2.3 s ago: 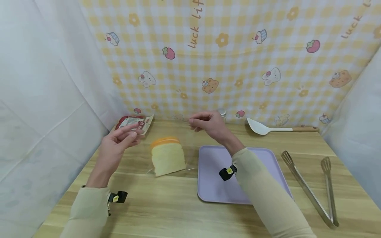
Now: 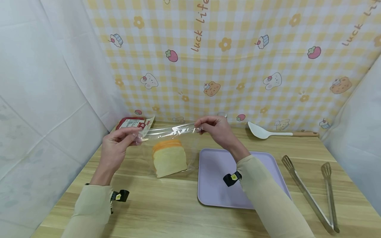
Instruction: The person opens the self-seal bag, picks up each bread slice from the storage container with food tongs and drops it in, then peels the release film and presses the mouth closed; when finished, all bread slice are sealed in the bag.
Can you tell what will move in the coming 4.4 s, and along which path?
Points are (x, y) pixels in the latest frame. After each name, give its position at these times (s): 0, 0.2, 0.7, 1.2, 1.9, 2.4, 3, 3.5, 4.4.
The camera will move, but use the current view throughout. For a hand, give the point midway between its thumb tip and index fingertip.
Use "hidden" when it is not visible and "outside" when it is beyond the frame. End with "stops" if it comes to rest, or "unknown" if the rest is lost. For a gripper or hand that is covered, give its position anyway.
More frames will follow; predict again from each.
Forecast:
left hand: (135, 131) (135, 131) (134, 131) (134, 131) (130, 125) (141, 137) (139, 136) stops
right hand: (195, 126) (195, 126) (194, 127) (191, 129) (191, 130) (191, 130) (190, 124) (146, 135) (145, 143)

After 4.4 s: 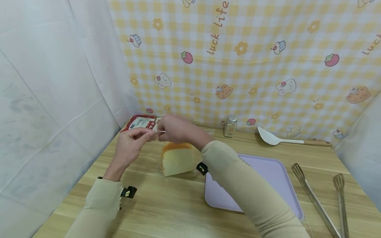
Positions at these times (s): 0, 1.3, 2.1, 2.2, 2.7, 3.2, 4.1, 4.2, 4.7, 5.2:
clear self-seal bag with bread slices: (179, 156) (181, 154) (177, 155) (177, 155) (178, 155) (176, 154) (174, 153) (174, 154) (172, 167) (174, 169)
left hand: (151, 133) (154, 137) (149, 138) (149, 138) (149, 138) (147, 135) (144, 131) (144, 131) (149, 135) (157, 138)
right hand: (158, 141) (179, 139) (198, 138) (198, 137) (202, 136) (202, 134) (202, 134) (203, 134) (201, 141) (201, 144)

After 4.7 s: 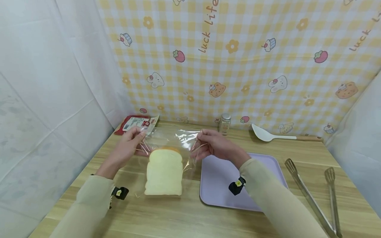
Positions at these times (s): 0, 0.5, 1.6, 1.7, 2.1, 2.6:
left hand: (142, 135) (151, 138) (154, 144) (154, 144) (154, 143) (148, 136)
right hand: (194, 140) (195, 143) (196, 149) (196, 150) (197, 150) (224, 125)

